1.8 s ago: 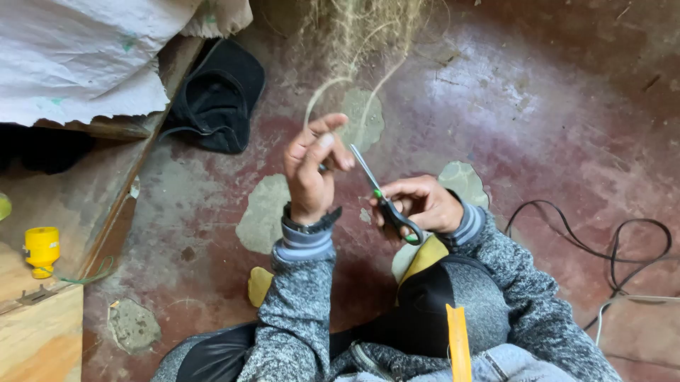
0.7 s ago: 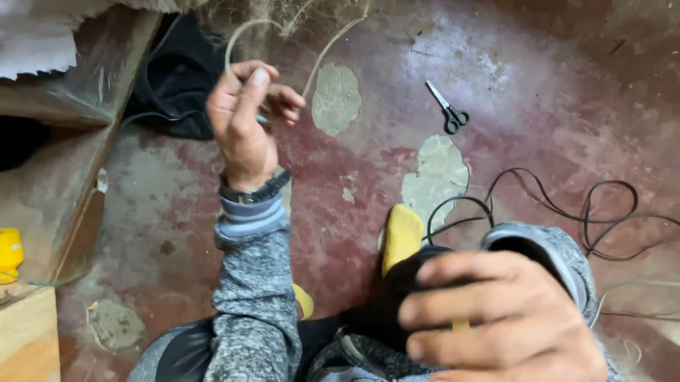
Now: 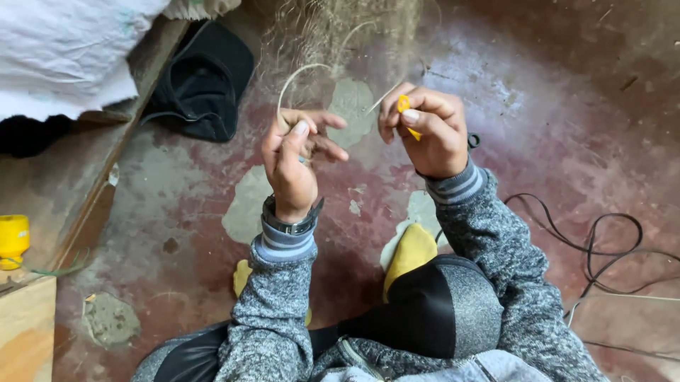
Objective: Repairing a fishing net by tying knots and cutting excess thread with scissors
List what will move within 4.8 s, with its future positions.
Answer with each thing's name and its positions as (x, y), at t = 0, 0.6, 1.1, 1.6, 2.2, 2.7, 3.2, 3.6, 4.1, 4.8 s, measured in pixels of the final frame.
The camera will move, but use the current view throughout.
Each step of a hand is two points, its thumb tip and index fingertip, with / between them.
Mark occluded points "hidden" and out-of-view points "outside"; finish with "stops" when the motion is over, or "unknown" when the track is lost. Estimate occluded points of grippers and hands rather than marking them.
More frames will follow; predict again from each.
orange netting needle: (409, 117) (402, 100) (401, 93) (368, 68) (345, 86) (411, 74) (473, 52) (522, 26) (479, 58) (440, 88)
fishing net with pale edge cord: (340, 51) (348, 42) (341, 30) (327, 38) (340, 43) (343, 51) (350, 57) stops
left hand: (300, 125)/(310, 133) (320, 117)/(328, 105) (323, 114)/(327, 108) (333, 132)/(344, 125) (344, 138)/(354, 120) (322, 139)/(326, 141) (320, 139)/(322, 143) (313, 142)/(316, 145) (311, 144)/(316, 148) (311, 149)/(314, 149)
right hand: (406, 120)/(393, 123) (404, 103)/(398, 109) (409, 95)/(402, 96) (364, 79)/(364, 93) (350, 98)/(344, 100) (402, 75)/(400, 78) (472, 51)/(458, 51) (524, 29)/(505, 34) (571, 13)/(546, 39) (440, 88)/(430, 84)

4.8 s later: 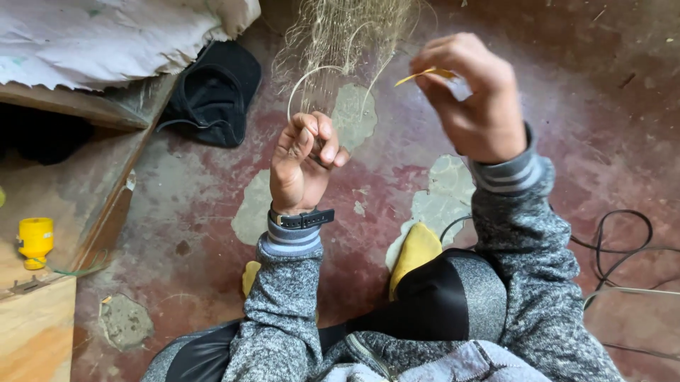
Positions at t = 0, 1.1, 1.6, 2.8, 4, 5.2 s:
orange netting needle: (427, 74) (354, 125) (336, 150) (391, 126) (392, 136) (464, 151)
fishing net with pale edge cord: (340, 51) (335, 59) (348, 55) (369, 48) (382, 43) (375, 45)
left hand: (310, 134)/(313, 134) (305, 158)/(311, 159) (328, 157)/(331, 153) (366, 135)/(368, 134) (367, 142)/(364, 142) (362, 131)/(365, 132)
right hand: (425, 73)/(415, 68) (356, 123)/(348, 122) (344, 146)/(334, 142) (400, 127)/(395, 121) (404, 138)/(399, 133) (461, 152)/(450, 147)

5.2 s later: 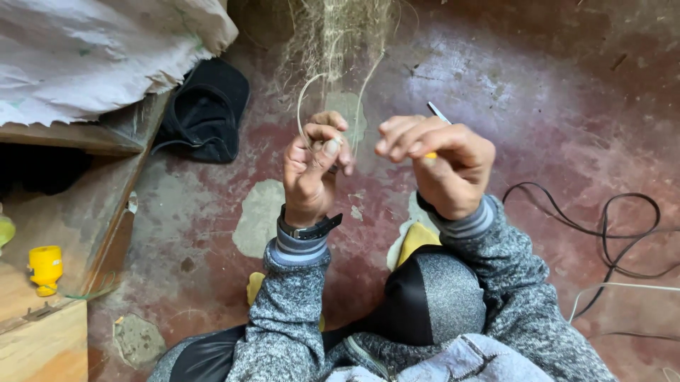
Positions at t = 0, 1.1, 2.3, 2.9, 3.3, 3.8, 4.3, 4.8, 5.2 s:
orange netting needle: (429, 155) (378, 156) (390, 134) (395, 133) (370, 129) (396, 104) (408, 78) (439, 98) (385, 191)
fishing net with pale edge cord: (337, 57) (330, 67) (331, 68) (330, 68) (333, 66) (329, 69) (331, 66) (328, 67) (346, 64)
left hand: (334, 142)/(337, 142) (334, 148)/(336, 149) (330, 143)/(336, 134) (326, 142)/(331, 136) (336, 146)/(342, 145) (333, 149)/(339, 151) (334, 152)/(338, 152) (320, 144)/(323, 144) (324, 154)/(344, 154)
right hand: (426, 156)/(416, 153) (348, 145)/(343, 142) (356, 127)/(359, 131) (370, 133)/(355, 121) (367, 126)/(358, 137) (387, 93)/(366, 104) (407, 61)/(381, 71) (411, 92)/(404, 100) (368, 181)/(349, 183)

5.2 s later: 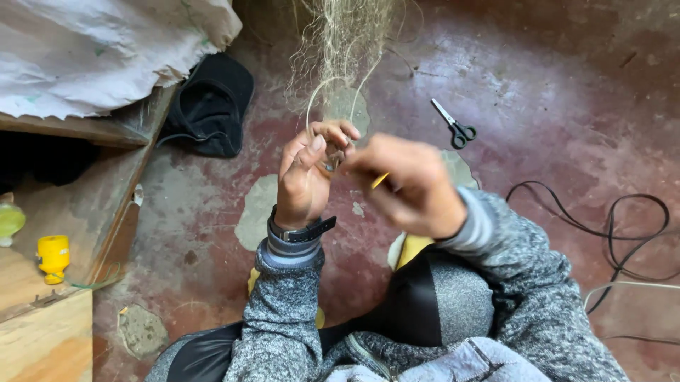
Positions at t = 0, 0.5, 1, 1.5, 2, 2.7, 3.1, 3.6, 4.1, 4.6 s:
orange netting needle: (379, 180) (352, 182) (341, 181) (325, 202) (372, 130) (302, 96) (292, 100) (310, 112) (300, 117) (288, 119)
fishing net with pale edge cord: (344, 55) (344, 59) (337, 56) (324, 43) (276, 29) (258, 41) (262, 41) (264, 43) (265, 46) (264, 53)
left hand: (321, 144)/(342, 145) (336, 141)/(343, 145) (330, 120)/(339, 122) (332, 93)/(336, 93) (276, 83)/(283, 87) (253, 120)/(262, 123) (255, 120)/(265, 122) (250, 123)/(259, 134) (252, 127)/(258, 136) (259, 141)/(254, 155)
right hand: (363, 171)/(344, 172) (372, 171)/(343, 159) (347, 166)/(338, 141) (328, 190)/(310, 202) (374, 142)/(371, 132) (304, 94)/(297, 92) (291, 101)/(292, 99) (306, 108)/(302, 108) (298, 116)/(295, 114) (288, 118)/(284, 115)

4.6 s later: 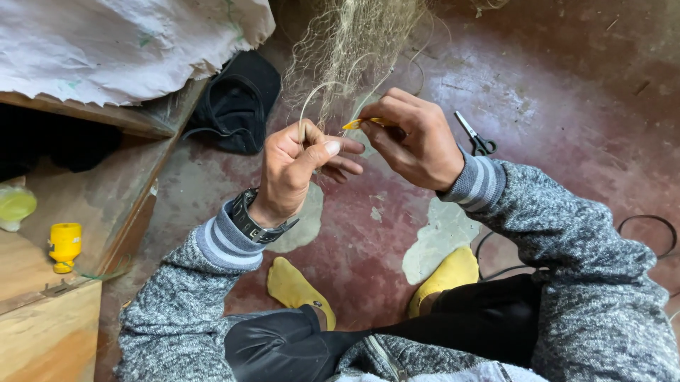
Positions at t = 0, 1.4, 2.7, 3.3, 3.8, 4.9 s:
orange netting needle: (363, 123) (361, 142) (384, 139) (399, 133) (420, 97) (402, 104)
fishing net with pale edge cord: (353, 57) (353, 60) (338, 58) (336, 58) (340, 60) (361, 42)
left hand: (334, 143)/(326, 157) (332, 130)/(327, 149) (324, 131)/(313, 133) (326, 131)/(312, 128) (332, 137)/(320, 133) (313, 106)/(321, 101)
right hand: (364, 123)/(360, 119) (355, 146)/(347, 133) (366, 153)/(360, 154) (379, 144)/(373, 148) (388, 108)/(381, 114) (373, 112)/(380, 120)

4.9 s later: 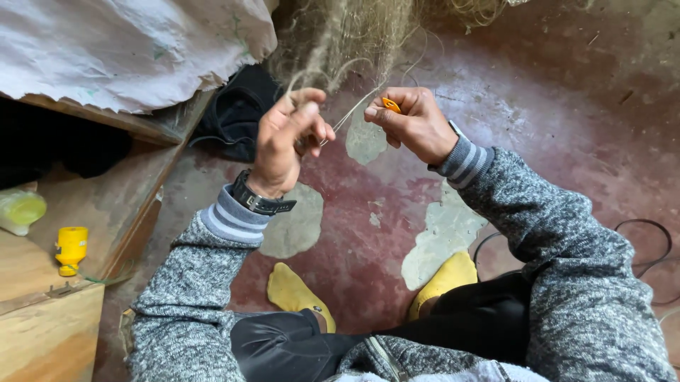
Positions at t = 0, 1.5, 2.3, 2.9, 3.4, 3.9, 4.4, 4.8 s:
orange netting needle: (391, 105) (354, 114) (367, 106) hidden hidden hidden (351, 123) (351, 121)
left hand: (310, 106)/(317, 102) (324, 116)/(330, 122) (333, 122)/(338, 129) (334, 123)/(339, 130) (330, 122)/(342, 123) (342, 133)/(342, 122) (333, 129)/(332, 119) (334, 129)/(334, 120)
right hand: (365, 112)/(371, 120) (363, 116)/(354, 113) (378, 110)/(368, 85) (362, 123)/(358, 115) (325, 221)/(314, 212) (318, 254)/(304, 258) (357, 126)/(350, 119) (353, 123)/(349, 117)

